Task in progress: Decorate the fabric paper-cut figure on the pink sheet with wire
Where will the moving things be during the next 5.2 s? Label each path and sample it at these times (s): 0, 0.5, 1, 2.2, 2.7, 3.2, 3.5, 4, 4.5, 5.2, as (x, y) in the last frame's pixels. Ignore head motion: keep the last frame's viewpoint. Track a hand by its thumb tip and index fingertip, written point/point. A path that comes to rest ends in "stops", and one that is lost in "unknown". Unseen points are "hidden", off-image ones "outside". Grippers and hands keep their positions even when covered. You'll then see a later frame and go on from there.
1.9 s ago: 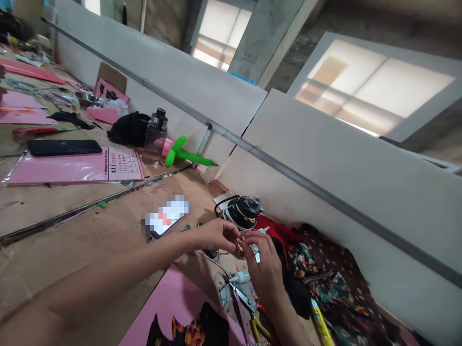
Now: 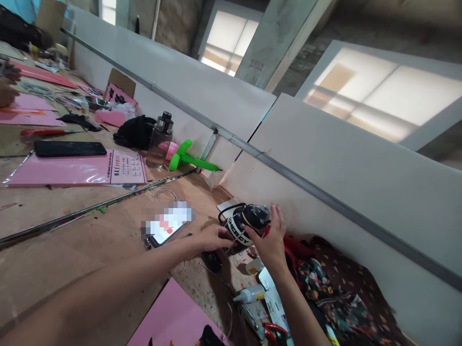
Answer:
left hand: (234, 246)/(237, 247) (232, 251)/(236, 245) (228, 255)/(227, 252) (220, 278)/(223, 277) outside outside outside outside outside (200, 297)/(202, 285)

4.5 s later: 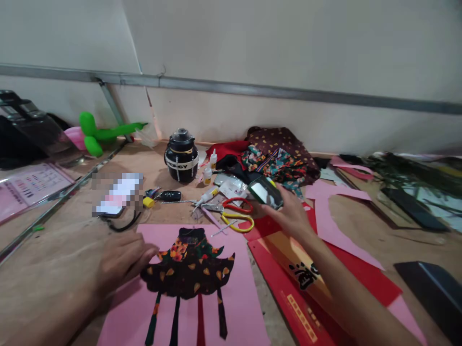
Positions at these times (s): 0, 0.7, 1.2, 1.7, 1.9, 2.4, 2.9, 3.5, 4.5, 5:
yellow-handled scissors: (231, 220) (231, 220) (231, 220) (231, 220) (231, 220) (231, 220) (231, 220) (231, 220) (239, 207) (240, 208)
thin silver beaded strip: (222, 229) (222, 229) (222, 229) (222, 229) (222, 229) (222, 229) (230, 228) (241, 227) (245, 226) (245, 226)
left hand: (152, 250)/(154, 253) (156, 217)/(161, 210) unknown
right hand: (261, 205)/(272, 184) (241, 238)/(231, 231) unknown

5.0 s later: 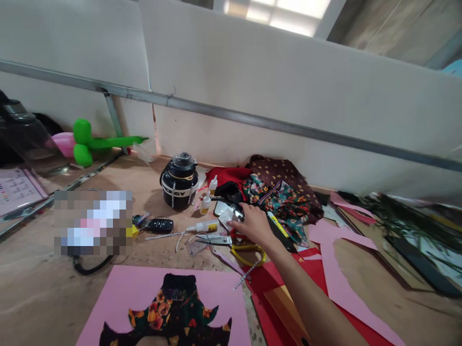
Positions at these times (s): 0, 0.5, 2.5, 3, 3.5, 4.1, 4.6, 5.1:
white rhinestone sticker card: hidden hidden hidden (235, 254) (238, 241) (241, 227) stops
right hand: (231, 220)/(240, 205) (239, 205)/(240, 208) unknown

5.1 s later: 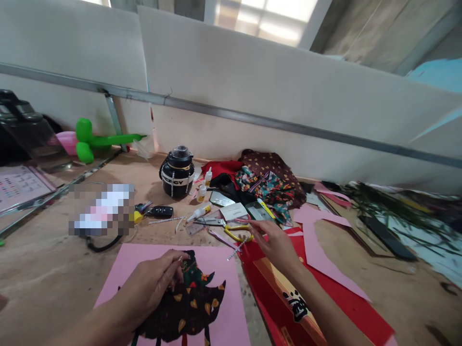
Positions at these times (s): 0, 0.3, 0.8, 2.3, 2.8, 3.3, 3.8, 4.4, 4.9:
left hand: (176, 262)/(186, 265) (174, 262)/(187, 257) (174, 261)/(186, 255) unknown
right hand: (254, 229)/(249, 225) (260, 213)/(257, 212) (274, 215)/(269, 214) (175, 335)/(167, 284) unknown

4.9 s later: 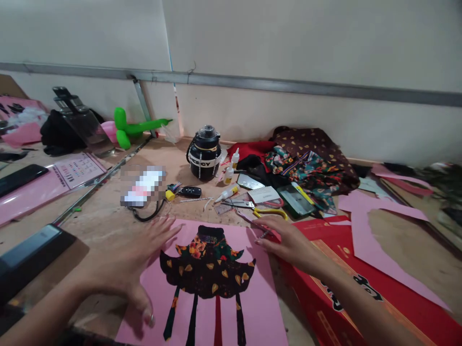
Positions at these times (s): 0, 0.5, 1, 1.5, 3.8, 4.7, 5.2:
pink sheet with fabric figure: (206, 279) (210, 278) (210, 276) (222, 267) (227, 260) stops
left hand: (143, 315)/(174, 226) (138, 338)/(174, 238) (147, 333)/(183, 239) (168, 314)/(196, 231) unknown
right hand: (258, 238)/(252, 224) (258, 249)/(253, 233) (256, 247)/(251, 231) (262, 231)/(258, 218) (368, 205)/(327, 200) (276, 248)/(230, 253) (270, 244)/(243, 238)

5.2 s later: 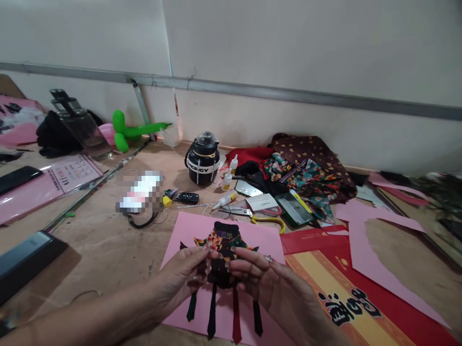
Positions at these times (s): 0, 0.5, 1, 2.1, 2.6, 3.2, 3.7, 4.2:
pink sheet with fabric figure: (222, 274) (222, 274) (222, 274) (222, 274) (222, 274) (222, 274) (220, 270) (237, 257)
left hand: (210, 246)/(215, 257) (225, 259)/(220, 270) (229, 241)/(248, 260) (179, 219)/(196, 226) (180, 219)/(173, 248) (182, 219)/(180, 244) (182, 218)/(188, 232) (180, 208)/(181, 199)
right hand: (267, 257)/(239, 250) (235, 270)/(228, 256) (248, 257)/(239, 252) (300, 206)/(295, 205) (291, 212)/(295, 229) (274, 229)/(274, 220) (263, 247)/(260, 241) (283, 234)/(281, 227)

